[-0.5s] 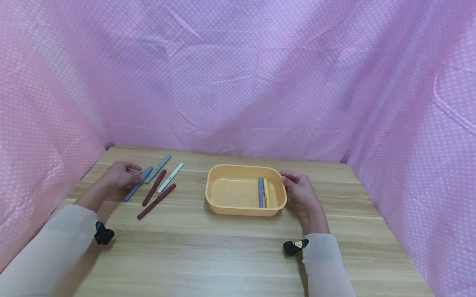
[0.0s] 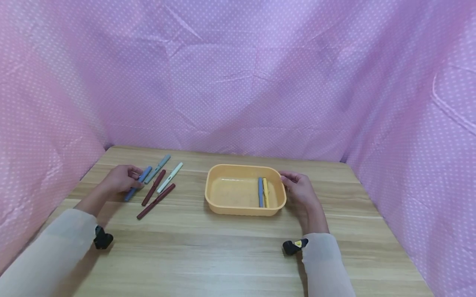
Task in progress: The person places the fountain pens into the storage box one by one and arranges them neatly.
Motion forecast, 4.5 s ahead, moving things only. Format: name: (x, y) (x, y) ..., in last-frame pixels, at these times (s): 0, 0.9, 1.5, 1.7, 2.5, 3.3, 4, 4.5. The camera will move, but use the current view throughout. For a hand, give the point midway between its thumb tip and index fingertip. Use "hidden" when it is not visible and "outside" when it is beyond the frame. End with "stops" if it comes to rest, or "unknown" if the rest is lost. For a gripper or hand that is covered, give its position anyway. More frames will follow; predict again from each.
blue fountain pen: (138, 184) (138, 188) (135, 181) (137, 177) (149, 166) (165, 160) (178, 162) (188, 164)
left hand: (137, 180) (135, 182) (133, 174) (133, 170) (144, 159) (162, 153) (175, 155) (184, 157)

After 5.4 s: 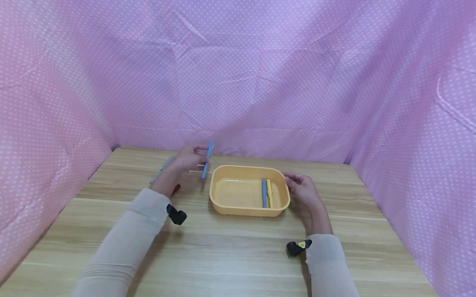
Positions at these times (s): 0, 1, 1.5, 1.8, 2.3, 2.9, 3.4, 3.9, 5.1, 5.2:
blue fountain pen: (207, 159) (224, 159) (231, 161) (236, 167) (245, 178) (256, 188) (257, 191) stops
left hand: (205, 154) (222, 153) (230, 156) (236, 161) (246, 172) (256, 184) (256, 189) (257, 189) (257, 193) (257, 193)

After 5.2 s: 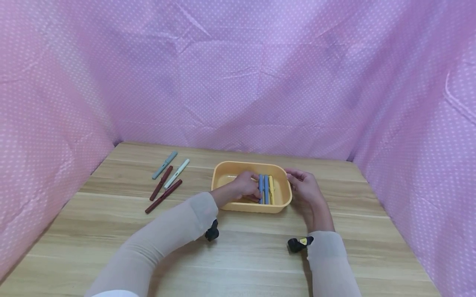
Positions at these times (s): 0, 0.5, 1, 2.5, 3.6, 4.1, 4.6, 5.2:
left hand: (260, 191) (254, 183) (245, 175) (191, 161) (159, 158) (157, 163) stops

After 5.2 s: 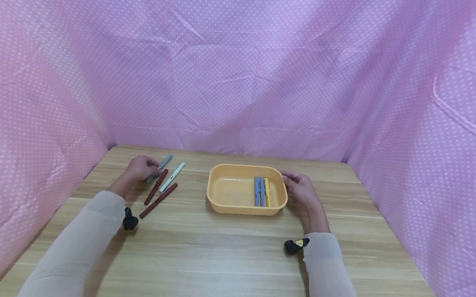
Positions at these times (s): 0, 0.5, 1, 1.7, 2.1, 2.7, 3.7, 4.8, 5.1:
gray-green fountain pen: (159, 168) (161, 166) (161, 166) (160, 168) (159, 169) (163, 164) (182, 158) (205, 162) (210, 164)
left hand: (154, 169) (156, 167) (156, 167) (154, 172) (153, 172) (157, 167) (179, 159) (203, 163) (208, 166)

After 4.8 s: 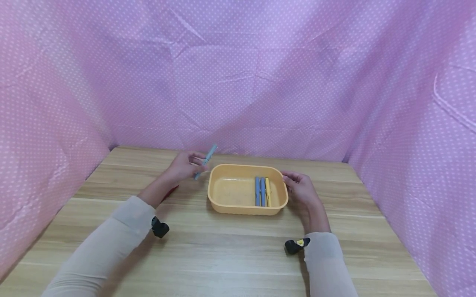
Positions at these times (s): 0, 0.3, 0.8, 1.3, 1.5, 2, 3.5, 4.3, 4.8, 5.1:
gray-green fountain pen: (206, 162) (211, 163) (216, 165) (224, 166) (226, 167) (237, 172) (247, 190) stops
left hand: (204, 163) (209, 166) (215, 167) (222, 168) (225, 169) (236, 176) (246, 194) stops

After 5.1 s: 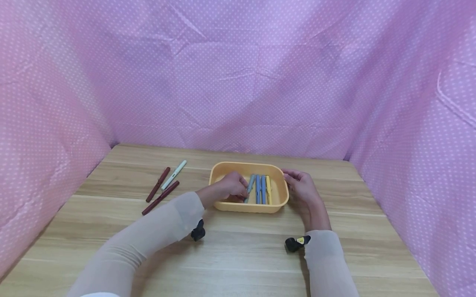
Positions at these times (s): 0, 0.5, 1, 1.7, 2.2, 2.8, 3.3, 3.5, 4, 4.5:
left hand: (247, 195) (248, 194) (250, 193) (249, 194) (246, 188) (222, 171) (194, 162) (185, 161) (166, 164) (159, 172)

